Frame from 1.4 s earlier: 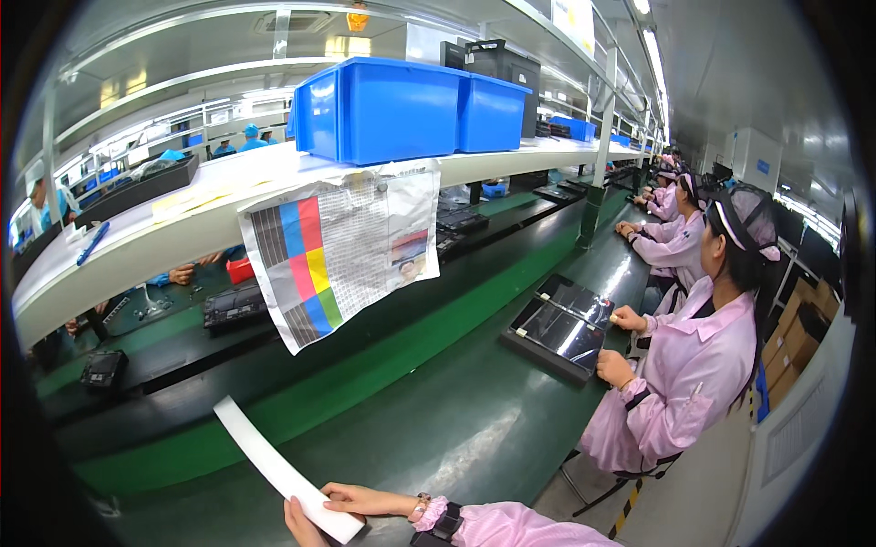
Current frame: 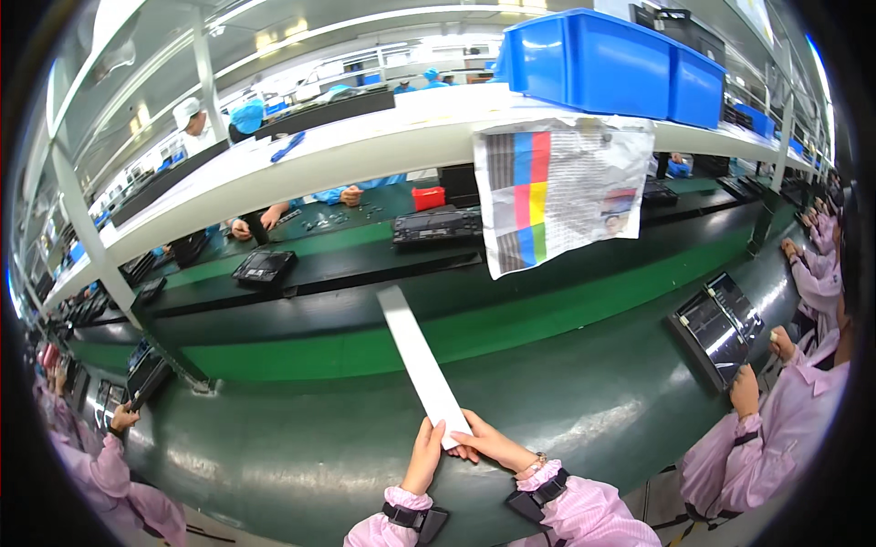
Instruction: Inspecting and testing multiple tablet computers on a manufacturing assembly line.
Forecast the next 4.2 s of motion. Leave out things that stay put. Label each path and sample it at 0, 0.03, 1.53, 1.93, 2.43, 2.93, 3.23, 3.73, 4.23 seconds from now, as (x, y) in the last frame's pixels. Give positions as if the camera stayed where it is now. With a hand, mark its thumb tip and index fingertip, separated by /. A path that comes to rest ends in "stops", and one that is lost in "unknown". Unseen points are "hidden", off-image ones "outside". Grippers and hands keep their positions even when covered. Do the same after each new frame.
long white foam strip: (423, 366) (427, 376) (453, 364) (454, 353) (457, 363) (448, 369) (443, 398) (458, 419) (413, 440)
black tablet computer: (710, 336) (710, 336) (710, 336) (710, 336) (710, 336) (710, 336) (710, 336) (596, 391) (487, 428)
black tablet computer: (735, 306) (735, 306) (735, 306) (735, 306) (735, 306) (735, 306) (735, 306) (657, 357) (582, 411)
flat black tray mat: (698, 353) (698, 353) (698, 353) (698, 353) (698, 353) (698, 353) (698, 353) (555, 408) (534, 422)
left hand: (440, 427)/(448, 421) (439, 427)/(445, 419) (435, 429)/(426, 406) (437, 429)/(432, 406) (446, 429)/(438, 406) (433, 426)/(431, 408) (442, 471)/(437, 449) (445, 504)/(440, 468) (426, 509)/(413, 466)
right hand: (454, 437)/(449, 422) (454, 437)/(449, 424) (451, 432)/(438, 434) (453, 433)/(440, 437) (455, 426)/(446, 439) (450, 427)/(446, 446) (553, 404)/(542, 401) (686, 333)/(688, 346) (626, 404)/(630, 405)

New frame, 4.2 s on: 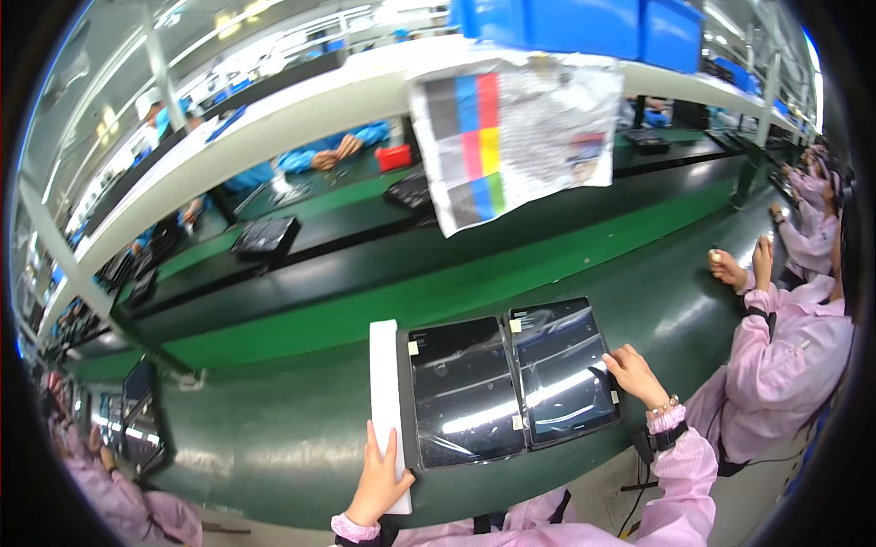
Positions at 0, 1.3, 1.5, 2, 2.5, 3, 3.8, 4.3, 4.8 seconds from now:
long white foam strip: (386, 410) (331, 426) stops
black tablet computer: (464, 391) (419, 433) stops
black tablet computer: (563, 369) (496, 411) stops
flat black tray mat: (512, 383) (466, 421) stops
left hand: (411, 479)/(392, 436) (395, 479)/(360, 426) (399, 472)/(365, 422) (389, 467)/(357, 421) (386, 465)/(357, 423) (387, 464)/(358, 422) (389, 466)/(359, 420) (394, 466)/(364, 420) (396, 455)/(362, 410)
right hand: (608, 361)/(613, 362) (530, 401)/(535, 365) (528, 399)/(533, 363) (535, 402)/(542, 366) unknown

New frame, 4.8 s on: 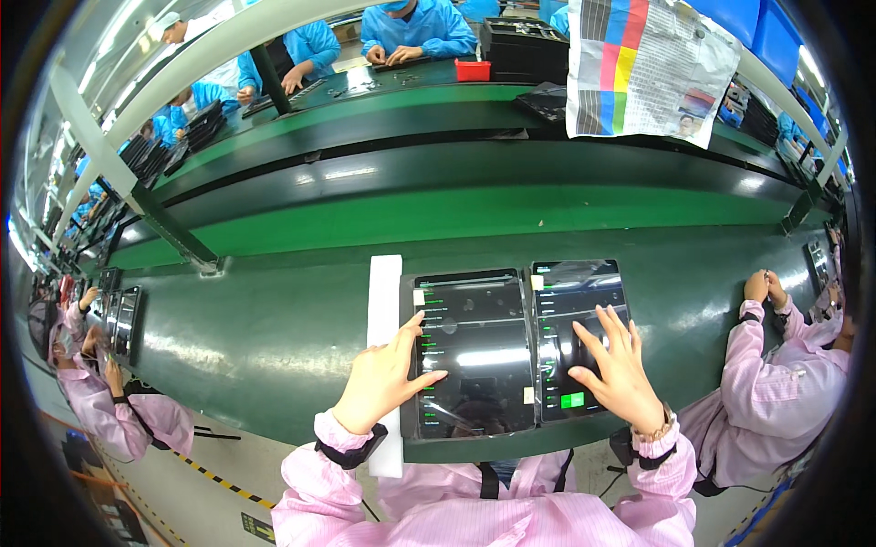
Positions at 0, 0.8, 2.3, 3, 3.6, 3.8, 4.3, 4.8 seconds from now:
black tablet computer: (474, 356) (474, 356) (494, 393) (510, 358) (604, 171) (600, 152) (600, 141) (598, 139)
left hand: (445, 377)/(419, 318) (436, 430)/(412, 378) (408, 417)/(432, 401) (410, 397)/(429, 372) (520, 248)/(505, 205) (542, 248)/(525, 229) (555, 228)/(538, 216) (551, 226)/(536, 212)
right hand: (572, 378)/(583, 331) (540, 383)/(547, 393) (612, 340)/(617, 307) (634, 372)/(576, 367) (701, 199)/(669, 181) (687, 169)/(658, 158) (681, 154)/(653, 145) (677, 150)/(650, 141)

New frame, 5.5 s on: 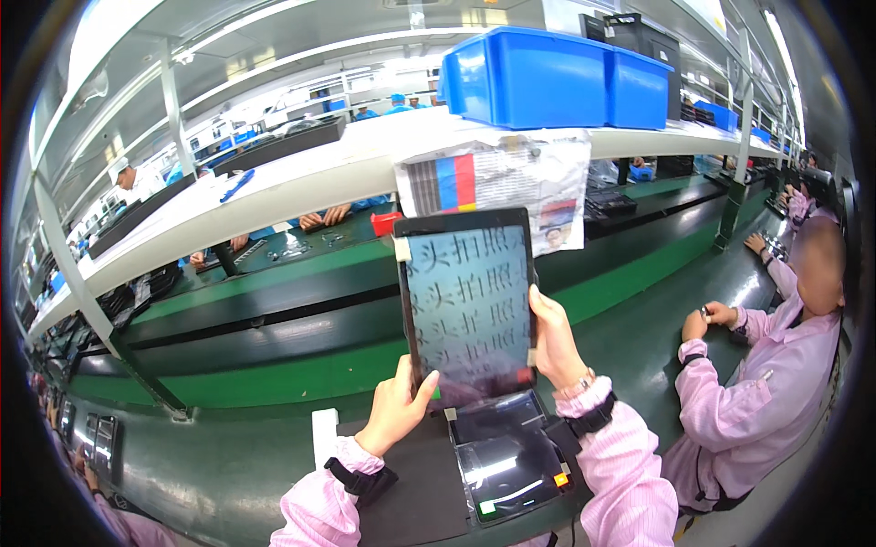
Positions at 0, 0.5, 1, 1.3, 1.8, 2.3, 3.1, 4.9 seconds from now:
black tablet computer: (467, 309) (460, 386) (482, 378) (489, 389) (488, 384) (488, 374) (471, 372) (468, 376)
left hand: (436, 379)/(419, 364) (401, 388)/(403, 364) (406, 457)/(395, 422) (427, 519)/(411, 483) (424, 501)/(409, 468) (433, 497)/(419, 465) (422, 501)/(411, 469) (418, 502)/(409, 476)
right hand: (539, 291)/(512, 291) (530, 365)/(507, 372) (570, 378)/(547, 393) (581, 386)/(545, 378) (600, 389)/(558, 391) (607, 386)/(565, 388) (602, 387)/(558, 382) (592, 385)/(558, 392)

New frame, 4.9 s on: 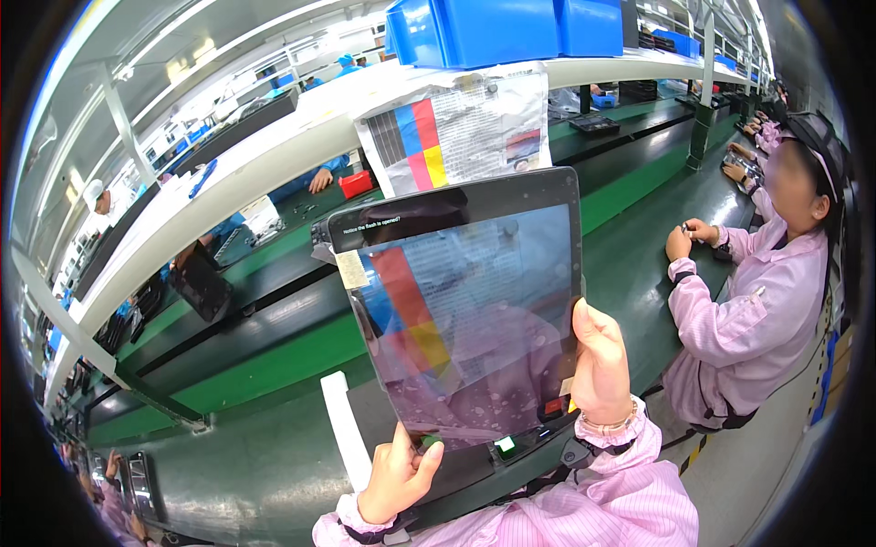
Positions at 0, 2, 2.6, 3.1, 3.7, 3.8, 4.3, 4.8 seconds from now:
long white foam strip: (348, 440) (333, 442) (435, 402) stops
black tablet computer: (463, 315) (374, 415) stops
left hand: (441, 451)/(426, 426) (380, 501)/(348, 471) (472, 450)/(461, 422) (366, 485)/(361, 477) (385, 482)/(386, 487) stops
right hand: (584, 305)/(552, 316) (467, 401)/(455, 379) (556, 384)/(546, 381) (582, 357)/(581, 358) (586, 367)/(585, 361) (585, 366)/(583, 362) (575, 357)/(572, 363) (577, 344)/(576, 363)

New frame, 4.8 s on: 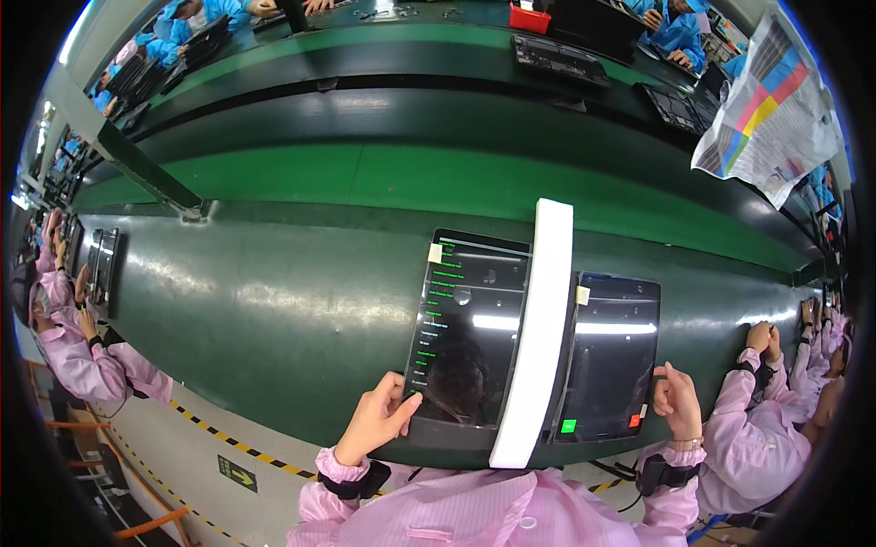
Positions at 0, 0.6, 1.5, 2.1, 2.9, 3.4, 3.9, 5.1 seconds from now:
black tablet computer: (609, 358) (606, 364) (650, 364) (645, 388) (655, 340) (722, 332) (752, 208) (745, 175)
left hand: (418, 399)/(407, 397) (411, 372)/(413, 394) (507, 431)/(532, 390) (481, 410)/(524, 376) (502, 416)/(541, 359) (584, 416)/(597, 325) (683, 267)/(669, 180) (689, 282)/(693, 149)
right hand: (676, 365)/(659, 379) (673, 357)/(650, 372) (703, 389)/(688, 379) (790, 405)/(811, 354) (758, 404)/(730, 387) (789, 399)/(775, 371) (810, 250)/(791, 222) (794, 202)/(775, 177)

